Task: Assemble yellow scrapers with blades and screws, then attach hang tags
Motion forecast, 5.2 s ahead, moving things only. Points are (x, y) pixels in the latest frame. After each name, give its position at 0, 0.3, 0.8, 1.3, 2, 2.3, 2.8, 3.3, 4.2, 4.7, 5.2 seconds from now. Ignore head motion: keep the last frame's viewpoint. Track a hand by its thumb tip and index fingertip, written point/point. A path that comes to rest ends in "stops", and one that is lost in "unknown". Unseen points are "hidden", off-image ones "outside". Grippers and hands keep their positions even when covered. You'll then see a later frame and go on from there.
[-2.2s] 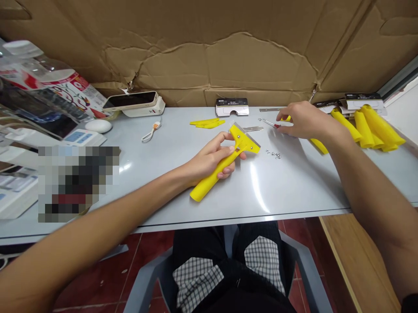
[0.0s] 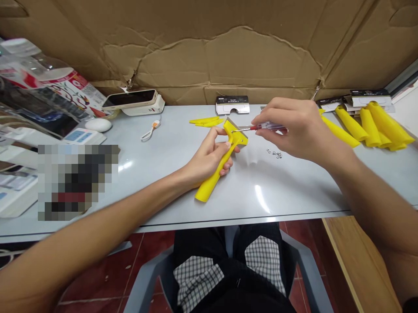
right hand: (257, 130)/(250, 133) (261, 131)/(253, 135) (264, 123)/(254, 126) (257, 127)/(251, 128) (260, 134)/(257, 125) (260, 124)/(262, 123) (260, 127)/(257, 122) (259, 128)/(258, 126) (262, 125)/(258, 123) (261, 127)/(258, 125) (262, 127)/(255, 122)

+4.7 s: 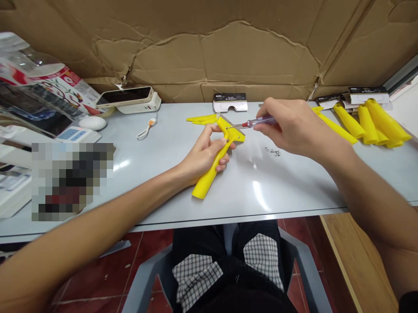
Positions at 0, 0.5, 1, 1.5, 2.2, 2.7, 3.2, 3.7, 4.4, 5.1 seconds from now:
clear and red screwdriver: (253, 123) (254, 121) (254, 123) (254, 124) (253, 121) (254, 123) (255, 124) (255, 126) (256, 131) (260, 123)
right hand: (259, 125)/(255, 123) (259, 125)/(252, 119) (263, 126)/(258, 121) (264, 131)/(257, 119) (263, 126)/(254, 115) (258, 127)/(257, 119) (256, 125)/(261, 126) (257, 128)/(260, 133) (249, 131)/(257, 138) (259, 125)/(259, 129)

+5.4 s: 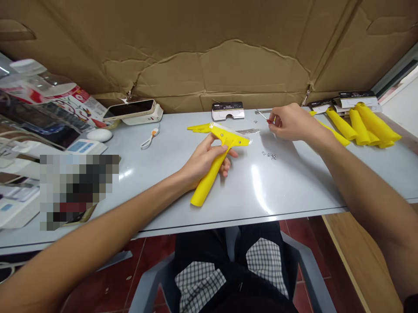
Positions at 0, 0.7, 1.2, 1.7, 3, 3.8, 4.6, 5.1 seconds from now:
yellow scraper with blade: (218, 162) (218, 162) (219, 162) (219, 162) (236, 153) (261, 115) (255, 137) (254, 140)
clear and red screwdriver: (270, 123) (276, 126) (277, 125) (278, 126) hidden (268, 148) stops
left hand: (233, 147)/(227, 138) (231, 148)/(230, 141) (232, 149)/(232, 143) (233, 147)/(232, 141) (227, 141)/(212, 131) (219, 139)/(217, 136) (224, 118)/(215, 107) (223, 112)/(216, 107)
right hand: (272, 129)/(270, 126) (277, 131)/(274, 128) (277, 132)/(276, 127) (275, 131)/(275, 127) (227, 147)/(234, 146) (257, 116)/(261, 117) (253, 135)/(262, 134) (249, 139)/(259, 137)

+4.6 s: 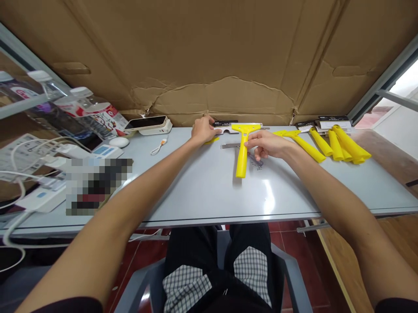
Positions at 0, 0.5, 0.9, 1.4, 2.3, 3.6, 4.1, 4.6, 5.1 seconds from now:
yellow scraper with blade: (244, 150) (243, 152) (243, 151) (247, 139) (247, 129) (244, 133) (234, 147) (226, 157) (220, 173)
black and white hang tag: (225, 126) (225, 124) (224, 119) (216, 123) (224, 156) (226, 159) (226, 158) (229, 168) (223, 158)
left hand: (222, 132)/(215, 124) (221, 128)/(216, 124) (218, 127)/(214, 117) (211, 132)/(211, 132) (218, 162)/(214, 156) (225, 162)/(216, 160) (224, 160)/(213, 159) (226, 172)/(222, 152) (223, 163)/(211, 134)
right hand: (242, 148)/(249, 147) (238, 151)/(247, 150) (239, 150)/(247, 149) (244, 137)/(251, 137) (242, 135)/(249, 132) (234, 134)/(245, 136) (229, 150)/(238, 149) (222, 157)/(232, 156) (235, 143)/(239, 142)

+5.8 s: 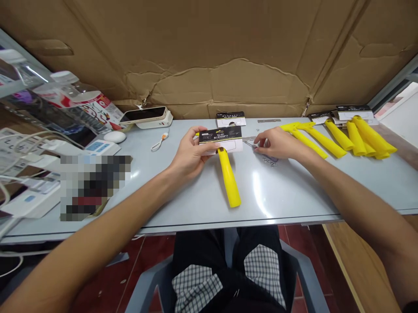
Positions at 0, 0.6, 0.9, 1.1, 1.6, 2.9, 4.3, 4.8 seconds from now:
yellow scraper with blade: (226, 165) (230, 166) (235, 162) (236, 163) (241, 179) (235, 177) (240, 175) (240, 175)
clear and red screwdriver: (261, 150) (278, 141) (270, 143) stops
black and white hang tag: (221, 140) (222, 141) (221, 143) (220, 142) (233, 150) (234, 152) (239, 150) (239, 150)
left hand: (223, 146)/(205, 132) (223, 148)/(208, 133) (226, 148)/(220, 134) (225, 146)/(219, 133) (229, 156)/(231, 154) (229, 160)/(233, 154) (215, 187)/(217, 166) (213, 188)/(217, 164)
right hand: (258, 149)/(256, 147) (272, 139)/(273, 137) (235, 168)/(231, 162) (237, 171)/(227, 163) (234, 185)/(234, 179) (250, 160)/(245, 155) (259, 195)/(255, 174) (257, 192)/(256, 171)

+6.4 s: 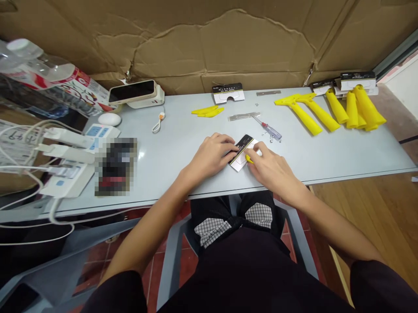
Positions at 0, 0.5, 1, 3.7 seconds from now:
left hand: (234, 153)/(238, 151) (239, 152)/(241, 136) (242, 153)/(247, 136) (254, 143)/(247, 130)

